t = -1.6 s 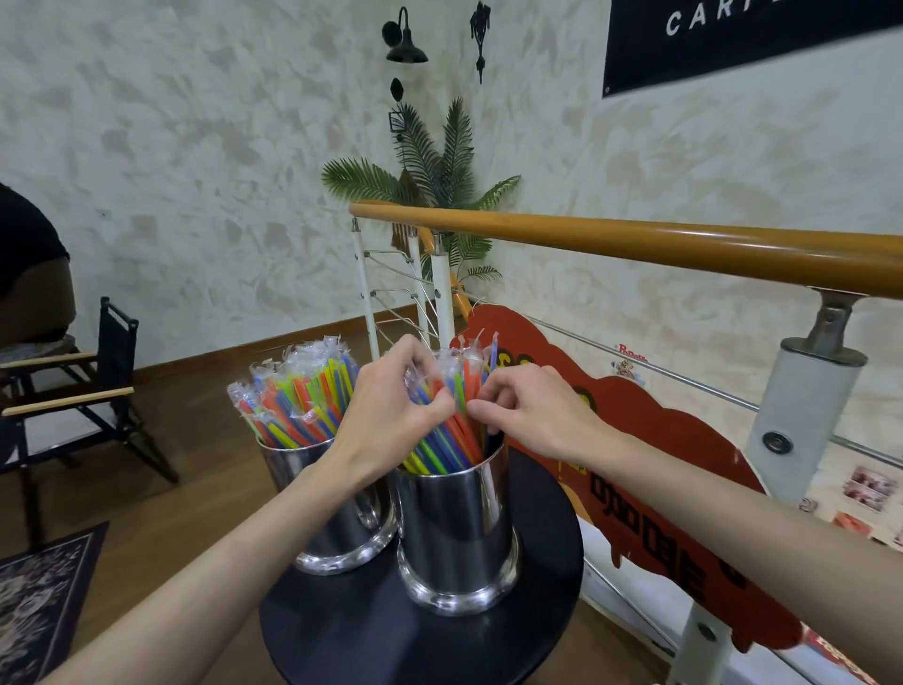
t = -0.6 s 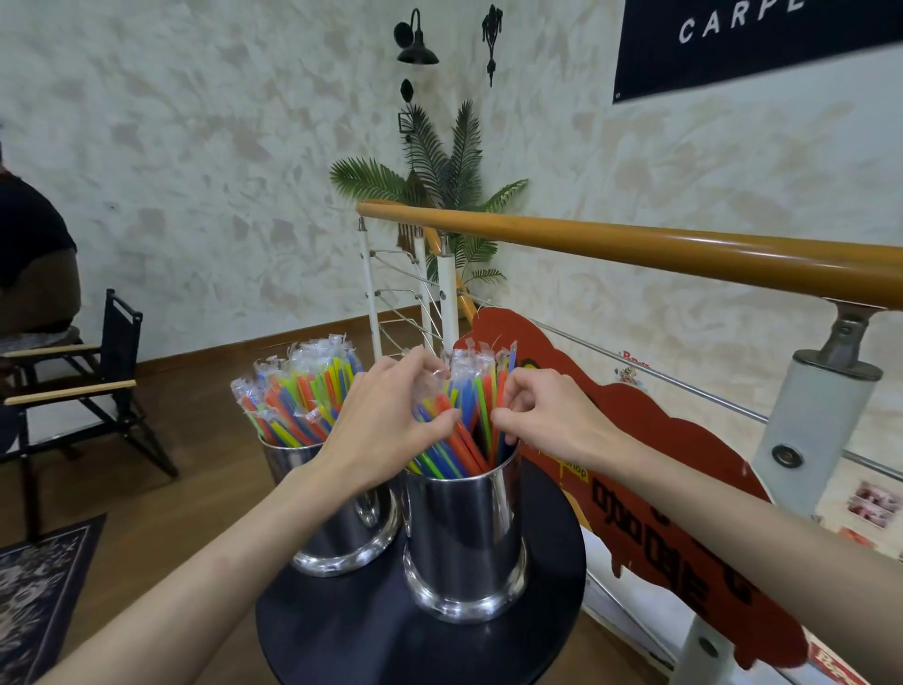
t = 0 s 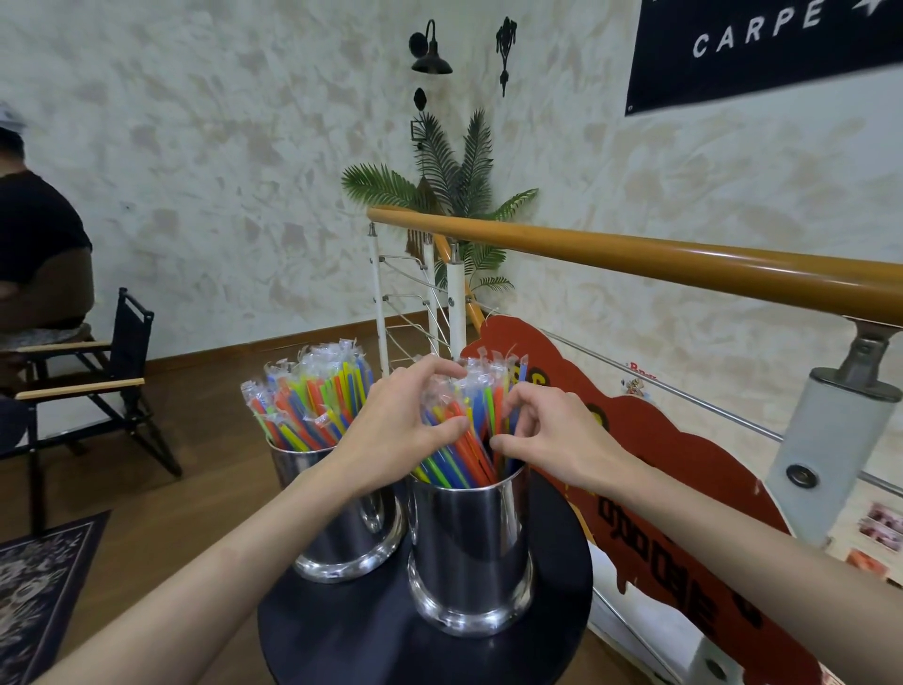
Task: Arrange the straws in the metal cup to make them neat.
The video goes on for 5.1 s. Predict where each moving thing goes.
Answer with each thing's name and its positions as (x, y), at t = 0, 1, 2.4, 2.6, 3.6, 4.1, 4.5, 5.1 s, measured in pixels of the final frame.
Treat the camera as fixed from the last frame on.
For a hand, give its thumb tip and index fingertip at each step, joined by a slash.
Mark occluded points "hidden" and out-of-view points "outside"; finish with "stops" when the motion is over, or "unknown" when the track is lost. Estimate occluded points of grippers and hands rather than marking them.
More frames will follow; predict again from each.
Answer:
left hand: (473, 420)/(467, 372) (488, 414)/(477, 385) (478, 397)/(469, 406) (472, 399)/(462, 410) (470, 407)/(467, 411) (475, 399)/(474, 392) (486, 386)/(502, 384) (503, 386)/(479, 366)
right hand: (488, 439)/(501, 422) (498, 434)/(481, 436) (490, 422)/(487, 428) (504, 405)/(512, 413) (489, 407)/(504, 396) (510, 398)/(508, 382) (503, 405)/(518, 400) (493, 427)/(524, 396)

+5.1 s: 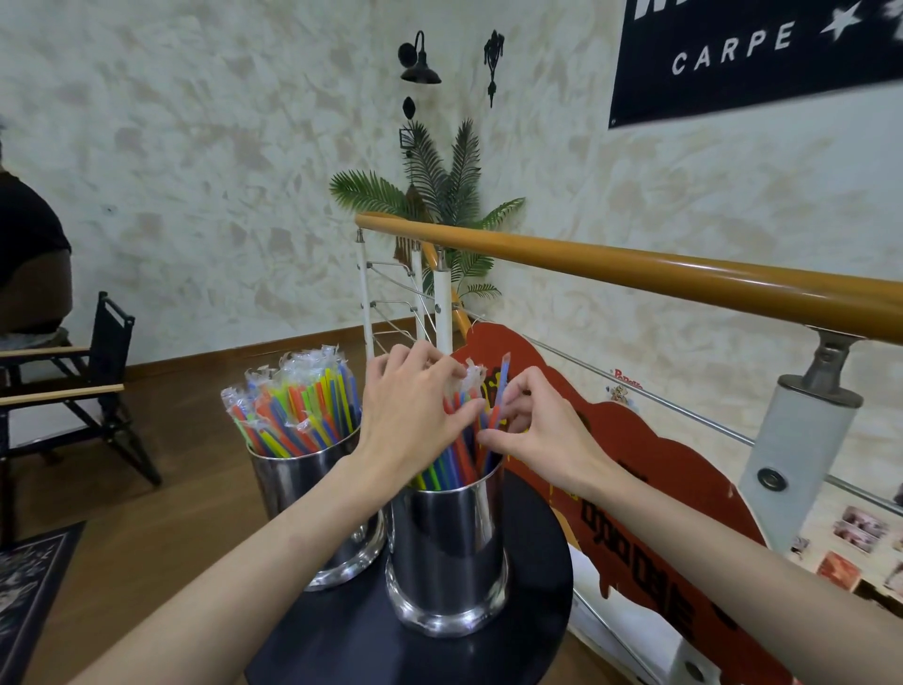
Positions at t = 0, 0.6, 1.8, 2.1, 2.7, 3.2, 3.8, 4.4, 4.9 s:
bunch of colorful wrapped straws: (451, 431) (449, 432) (449, 434) (447, 434) (444, 434) stops
single red wrapped straw: hidden hidden hidden hidden hidden (471, 403) (471, 376) (521, 241) (465, 396)
left hand: (485, 392)/(461, 373) (457, 386)/(458, 385) (474, 408)/(475, 387) (479, 406)/(474, 384) (483, 401)/(478, 395) (473, 371)/(471, 374) (451, 326)/(452, 342) (428, 362)/(418, 389) (439, 352)/(447, 336)
right hand: (476, 433)/(505, 403) (472, 418)/(475, 430) (463, 426)/(471, 417) (458, 427)/(471, 420) (448, 438)/(457, 421) (509, 422)/(476, 407) (484, 393)/(462, 382) (488, 279)/(483, 284) (453, 435)/(480, 454)

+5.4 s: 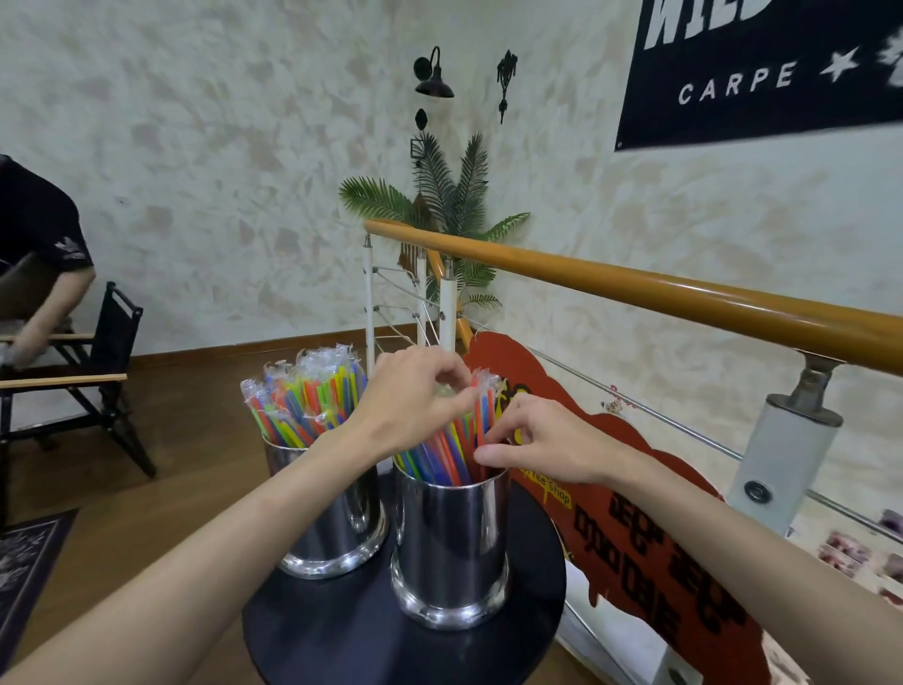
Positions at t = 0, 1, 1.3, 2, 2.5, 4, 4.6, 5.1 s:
shiny metal cup: (450, 545) (450, 545) (450, 545) (450, 545) (450, 545) (450, 545) (464, 555) (489, 505)
bunch of colorful wrapped straws: (453, 432) (469, 430) (481, 434) (475, 434) (476, 434) (472, 429) (472, 430) (492, 404)
left hand: (487, 387)/(474, 393) (469, 475)/(459, 384) (459, 482)/(487, 388) (470, 430)/(472, 383) (454, 431)/(465, 378) (486, 382)/(422, 330) (470, 479)/(451, 443) (495, 451)/(471, 412)
right hand: (475, 454)/(482, 453) (540, 453)/(562, 454) (521, 480)/(494, 404) (485, 413)/(478, 401) (500, 413)/(489, 404) (459, 467)/(488, 369) (483, 519)/(493, 424) (507, 471)/(526, 408)

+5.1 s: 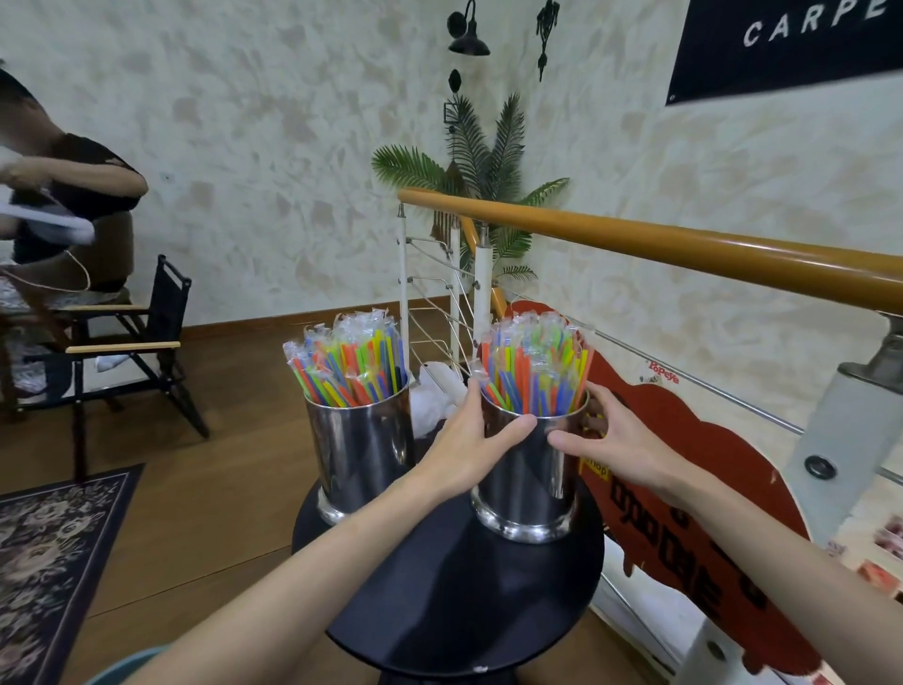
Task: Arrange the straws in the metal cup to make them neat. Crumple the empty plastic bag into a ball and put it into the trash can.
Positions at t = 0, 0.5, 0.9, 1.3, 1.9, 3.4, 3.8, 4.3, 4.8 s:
shiny metal cup: (364, 456) (364, 456) (364, 456) (364, 456) (334, 458) (378, 464) (378, 464) hidden hidden
translucent empty plastic bag: (437, 397) (437, 397) (437, 397) (437, 397) (388, 388) outside outside outside outside
left hand: (535, 415)/(510, 377) (522, 444)/(512, 398) (412, 465)/(394, 452) (391, 474)/(292, 407) (350, 479)/(294, 407) (355, 457)/(317, 424) (169, 620)/(185, 576) outside outside
right hand: (546, 436)/(567, 374) (545, 445)/(570, 403) (517, 500)/(524, 491) (421, 447)/(427, 386) (397, 438)/(411, 372) (461, 549)/(492, 553) (184, 632)/(207, 508) outside outside

